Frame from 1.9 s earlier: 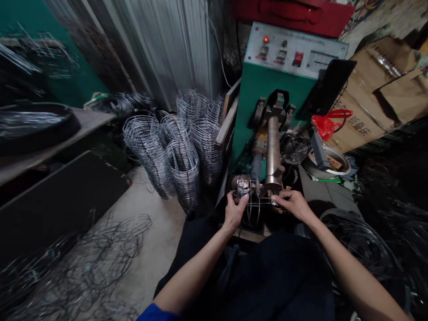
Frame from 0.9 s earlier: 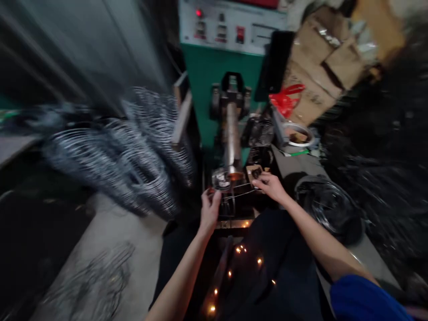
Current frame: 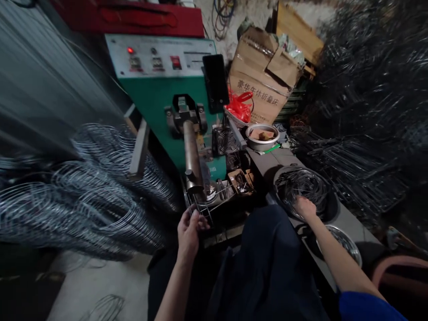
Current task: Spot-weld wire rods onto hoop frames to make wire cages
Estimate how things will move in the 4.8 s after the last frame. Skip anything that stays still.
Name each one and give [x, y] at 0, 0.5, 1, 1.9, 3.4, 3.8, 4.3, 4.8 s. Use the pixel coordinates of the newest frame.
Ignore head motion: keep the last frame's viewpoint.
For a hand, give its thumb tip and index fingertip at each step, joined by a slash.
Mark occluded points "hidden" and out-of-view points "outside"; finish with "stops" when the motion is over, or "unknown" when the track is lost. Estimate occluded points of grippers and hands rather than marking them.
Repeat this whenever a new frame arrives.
wire cage frame: [209, 205] [202, 213] [206, 216] [209, 223] [208, 222] [216, 251] [209, 228] [205, 216]
curved wire rod: hidden hidden [293, 195] [217, 206] [213, 205] hidden hidden hidden
left hand: [197, 212]/[195, 206] [196, 216]/[192, 211] [198, 229]/[194, 221] [195, 234]/[193, 226] [190, 240]/[186, 226] [176, 282]/[180, 263] [187, 251]/[194, 254] [201, 237]/[199, 241]
right hand: [298, 203]/[296, 201] [292, 202]/[293, 201] [293, 189]/[291, 189] [231, 196]/[244, 200] [237, 196]/[246, 200] [243, 249]/[240, 241] [243, 200]/[247, 202] [225, 197]/[241, 198]

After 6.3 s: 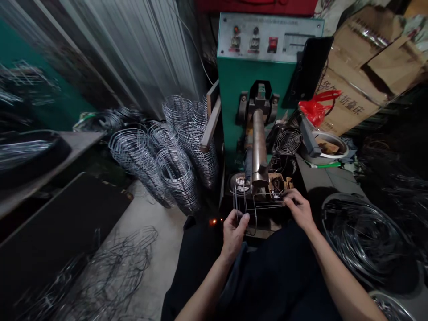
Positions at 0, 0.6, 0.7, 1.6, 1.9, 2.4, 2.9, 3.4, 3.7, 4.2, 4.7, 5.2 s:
wire cage frame: [254, 207] [251, 202] [252, 200] [267, 229] [267, 296] [267, 289] [262, 265] [260, 260] [260, 262] [264, 266] [265, 265] [264, 261]
left hand: [248, 215]/[243, 222] [244, 208]/[239, 220] [245, 207]/[239, 219] [237, 249]/[241, 257] [232, 264]/[231, 258] [244, 232]/[249, 227] [242, 207]/[244, 212] [239, 202]/[241, 208] [237, 202]/[241, 208] [238, 200]/[240, 208] [238, 201]/[241, 206] [243, 205]/[243, 204]
right hand: [284, 196]/[287, 202] [274, 191]/[282, 201] [274, 189]/[282, 199] [307, 215]/[301, 206] [275, 235]/[270, 239] [274, 229]/[268, 217] [270, 207]/[267, 202] [268, 201]/[266, 197] [267, 200]/[267, 199] [267, 199]/[268, 204] [267, 199]/[269, 206] [274, 208]/[277, 218]

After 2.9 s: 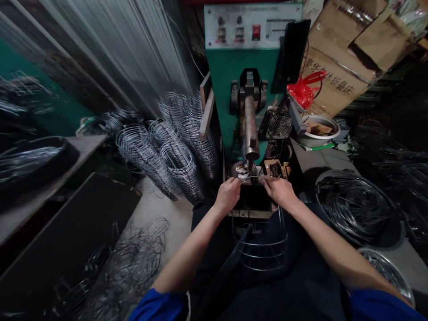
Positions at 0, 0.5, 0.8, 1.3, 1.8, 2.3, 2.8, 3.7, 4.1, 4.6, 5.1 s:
wire cage frame: [259, 228] [258, 224] [258, 226] [261, 227] [261, 226] [261, 223] [261, 202] [255, 199] [242, 195] [234, 184] [233, 180]
left hand: [239, 183]/[242, 188] [236, 179]/[239, 185] [236, 180]/[239, 185] [236, 178]/[238, 184] [236, 179]/[238, 183] [240, 181]/[240, 180] [251, 218]/[249, 209] [256, 220]/[243, 221] [246, 216]/[232, 219] [239, 201]/[227, 205] [238, 197]/[226, 202]
right hand: [264, 183]/[263, 180] [263, 178]/[262, 176] [262, 177]/[262, 177] [262, 176]/[263, 180] [261, 176]/[263, 182] [267, 180]/[270, 189] [322, 209]/[319, 199] [358, 227]/[349, 229] [267, 194]/[260, 193] [255, 181]/[249, 181] [253, 177]/[247, 177]

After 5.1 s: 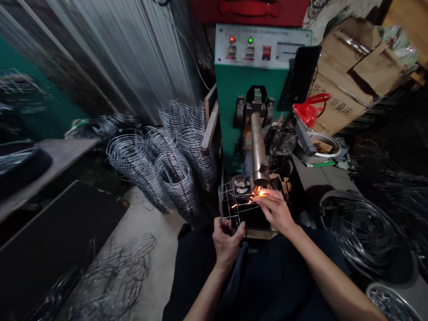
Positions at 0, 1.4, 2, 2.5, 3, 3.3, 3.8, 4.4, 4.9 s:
wire cage frame: [237, 203] [259, 282] [260, 236] [254, 232] [246, 225] [249, 223] [244, 215] [240, 207] [239, 204]
left hand: [242, 223]/[228, 229] [233, 252]/[234, 256] [261, 274]/[239, 251] [247, 249]/[234, 240] [246, 246]/[231, 243] [248, 249]/[232, 242] [248, 236]/[233, 230] [243, 230]/[228, 224] [241, 223]/[227, 220]
right hand: [260, 202]/[253, 201] [283, 299]/[276, 285] [259, 266]/[253, 265] [379, 307]/outside [387, 276]/[391, 286] [292, 222]/[283, 220] [270, 214]/[259, 210] [262, 208]/[257, 207] [259, 204]/[255, 203]

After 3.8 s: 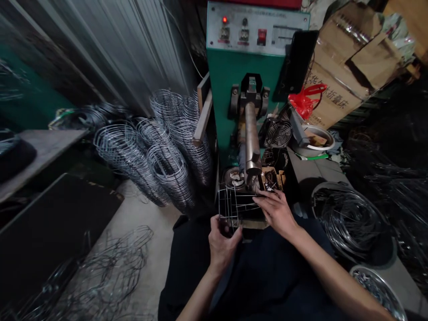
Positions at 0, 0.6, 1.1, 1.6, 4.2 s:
wire cage frame: [237, 205] [232, 197] [231, 194] [231, 193] hidden
left hand: [239, 225]/[225, 219] [235, 219]/[220, 214] [233, 213]/[219, 210] [233, 211]/[219, 208] unknown
right hand: [262, 204]/[251, 200] [254, 198]/[249, 197] [251, 194]/[247, 193] [251, 192]/[246, 191] [376, 240]/[374, 240]

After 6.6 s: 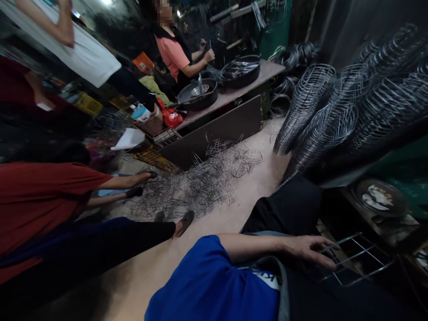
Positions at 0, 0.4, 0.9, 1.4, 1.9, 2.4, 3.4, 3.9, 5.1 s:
wire cage frame: [356, 260] [356, 238] [399, 228] outside outside outside outside outside outside
left hand: [335, 273]/[341, 251] [341, 258]/[338, 223] [376, 225]/[361, 202] [422, 250]/[398, 214] [416, 235]/[395, 203] [419, 224]/[397, 195] outside/[414, 198] outside [406, 251]/[387, 234]

